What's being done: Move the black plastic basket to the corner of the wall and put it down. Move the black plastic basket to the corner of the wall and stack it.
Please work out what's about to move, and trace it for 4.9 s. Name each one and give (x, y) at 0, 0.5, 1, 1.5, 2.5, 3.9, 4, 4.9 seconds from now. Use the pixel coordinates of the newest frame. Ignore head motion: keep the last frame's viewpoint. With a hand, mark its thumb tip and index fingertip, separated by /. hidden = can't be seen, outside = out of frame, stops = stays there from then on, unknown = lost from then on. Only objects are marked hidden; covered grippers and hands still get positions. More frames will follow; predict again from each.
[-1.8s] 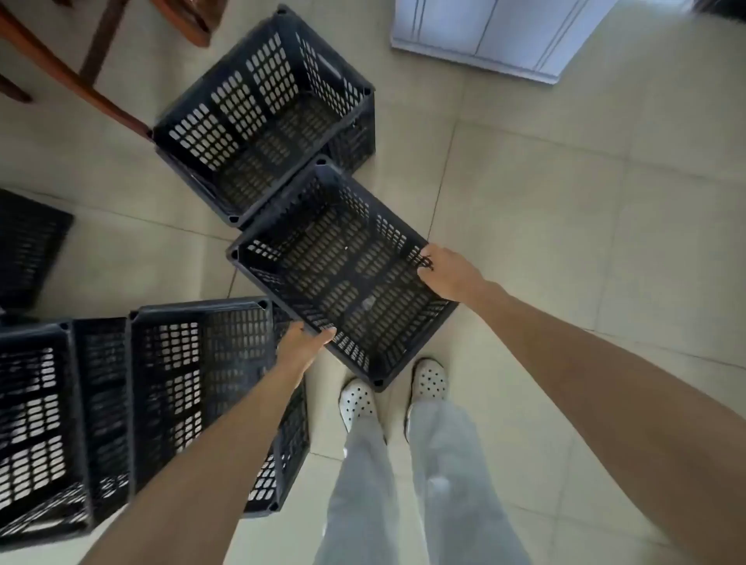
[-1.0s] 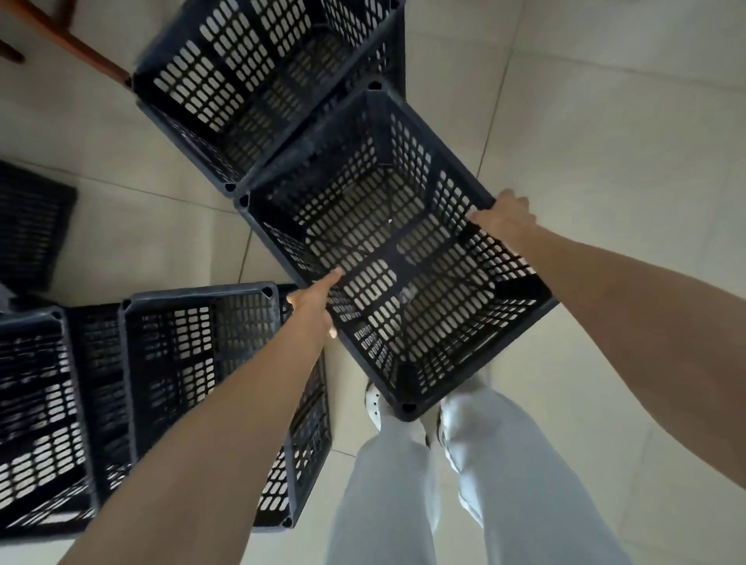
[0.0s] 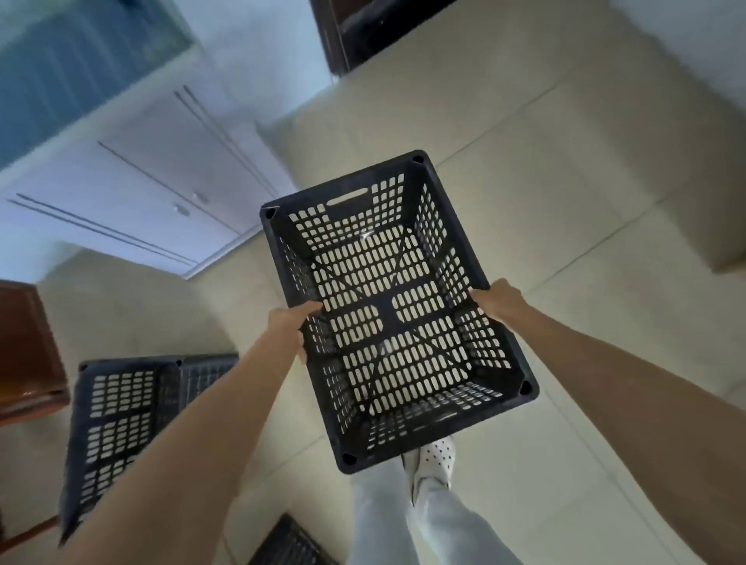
black plastic basket: (394, 310) (481, 160) (602, 46) (658, 1) (704, 22) (726, 15) stops
left hand: (327, 306)/(311, 312) (435, 112)/(409, 123) outside outside (680, 23)/(661, 35) outside outside outside
right hand: (474, 293)/(487, 299) (577, 145)/(578, 166) (701, 36)/(696, 60) outside (701, 19)/(705, 21) outside outside (699, 29)/(712, 65)

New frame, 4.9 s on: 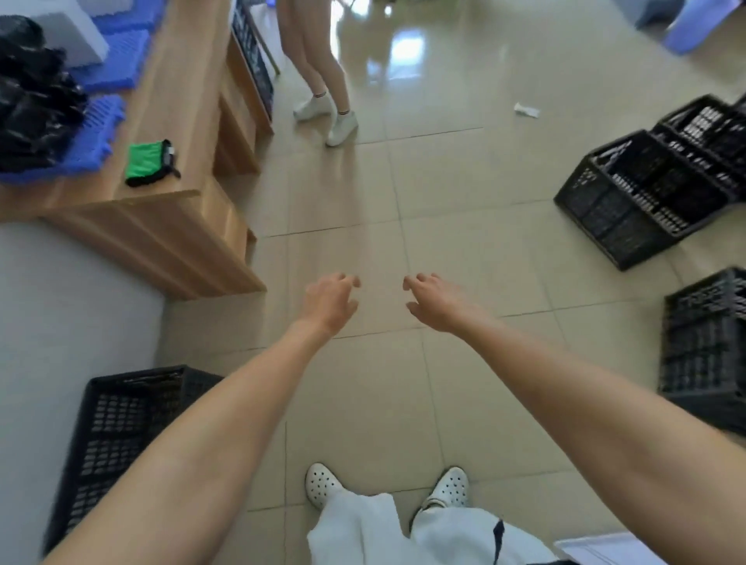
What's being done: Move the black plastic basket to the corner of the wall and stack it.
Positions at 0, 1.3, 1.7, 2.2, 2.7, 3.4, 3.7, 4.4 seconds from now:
black plastic basket: (639, 200) (639, 200) (639, 200) (639, 200) (632, 198) (627, 203) (605, 188) (536, 234)
left hand: (356, 300)/(356, 282) outside/(728, 143) (708, 144)/(684, 156) (665, 171)/(633, 192) (651, 181)/(627, 187) (631, 150)/(602, 167) (608, 142)/(582, 162) (541, 206)/(516, 238)
right hand: (409, 298)/(406, 283) outside outside (711, 172)/(715, 170) (694, 177)/(707, 172) (693, 163)/(700, 171) (672, 145)/(679, 149) (580, 177)/(583, 176)

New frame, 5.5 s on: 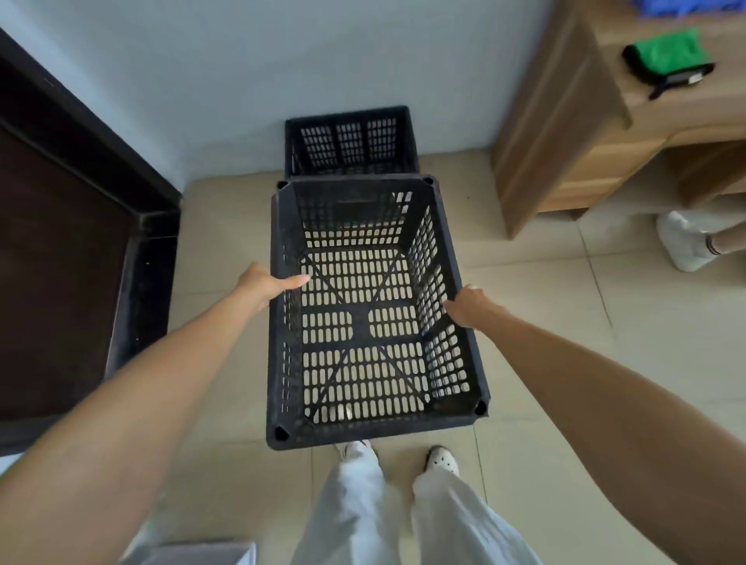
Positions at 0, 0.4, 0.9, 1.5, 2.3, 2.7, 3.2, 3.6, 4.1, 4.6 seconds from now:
black plastic basket: (371, 312) (327, 202) (337, 136) (332, 102) (340, 92) (339, 88) (335, 89) (332, 89) (333, 85) (330, 81)
left hand: (313, 278)/(282, 280) (279, 157)/(257, 168) (309, 89)/(295, 90) (312, 53)/(312, 51) (345, 44)/(342, 34) (345, 43)/(342, 32) (336, 55)/(342, 34) (328, 55)/(352, 32) (321, 37)/(355, 26) (324, 71)/(346, 62)
right hand: (451, 302)/(464, 303) (389, 200)/(408, 208) (387, 164)/(394, 175) (335, 150)/(347, 164) (340, 126)/(342, 139) (339, 116)/(336, 133) (344, 117)/(347, 127) (338, 117)/(342, 125) (339, 120)/(355, 125) (351, 111)/(381, 105)

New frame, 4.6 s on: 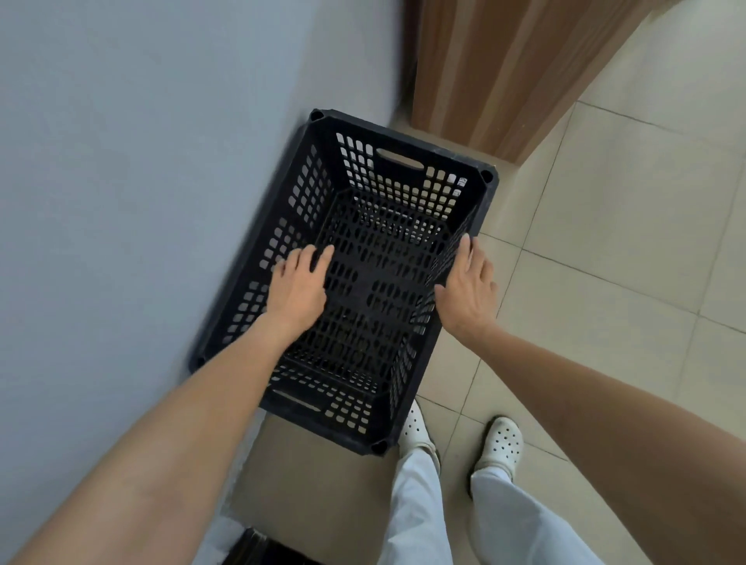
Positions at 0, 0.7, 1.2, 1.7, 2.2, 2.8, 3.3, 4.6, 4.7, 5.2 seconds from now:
black plastic basket: (347, 285) (337, 293) (356, 292) (362, 297) (365, 294) (365, 278) (373, 276) (370, 261) (370, 260) (371, 276)
left hand: (318, 284)/(324, 243) (477, 233)/(460, 227) (383, 115)/(366, 104) (392, 128)/(392, 115) (339, 161)/(325, 126) (282, 283)/(256, 245) (282, 292)/(254, 255) (339, 388)/(337, 387) (333, 392)/(335, 385) (357, 398)/(332, 379)
right hand: (440, 285)/(468, 237) (462, 194)/(451, 149) (395, 151)/(378, 114) (399, 153)/(396, 137) (391, 143)/(396, 138) (297, 240)/(258, 218) (313, 247)/(258, 222) (263, 417)/(235, 414) (268, 414)/(235, 411) (355, 329)/(329, 316)

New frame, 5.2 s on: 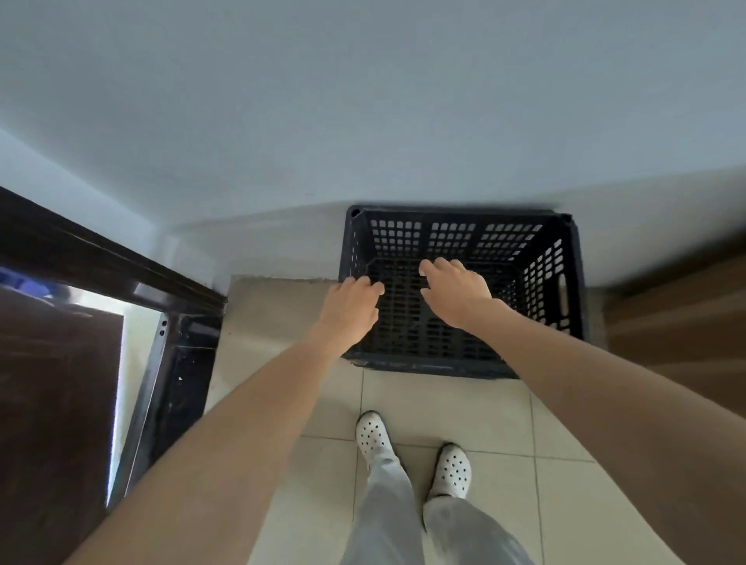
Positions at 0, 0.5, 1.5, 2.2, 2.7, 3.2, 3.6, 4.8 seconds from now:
left hand: (377, 303)/(382, 285) (490, 379)/(501, 351) unknown
right hand: (422, 284)/(423, 267) (582, 443)/(590, 419) unknown

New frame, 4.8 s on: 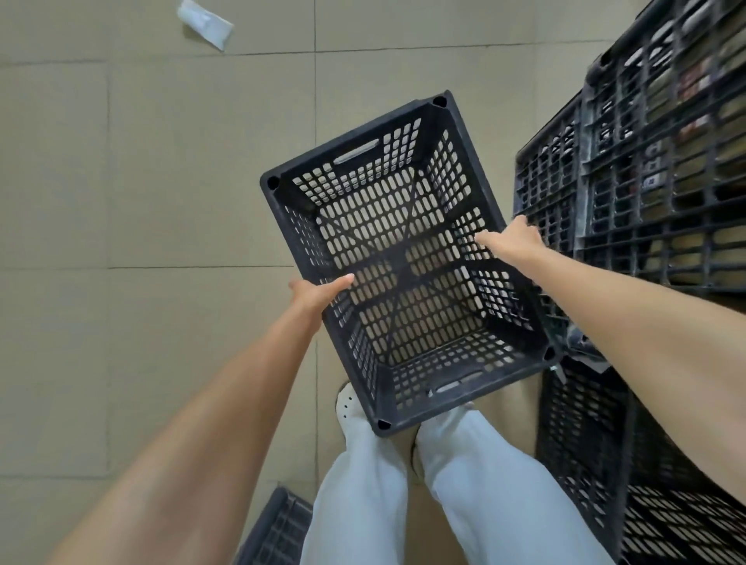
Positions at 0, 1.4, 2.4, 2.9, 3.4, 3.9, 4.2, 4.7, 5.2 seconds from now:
black plastic basket: (406, 266) outside outside outside outside outside outside outside outside
left hand: (353, 276)/(307, 280) outside unknown
right hand: (479, 235)/(526, 218) outside outside unknown

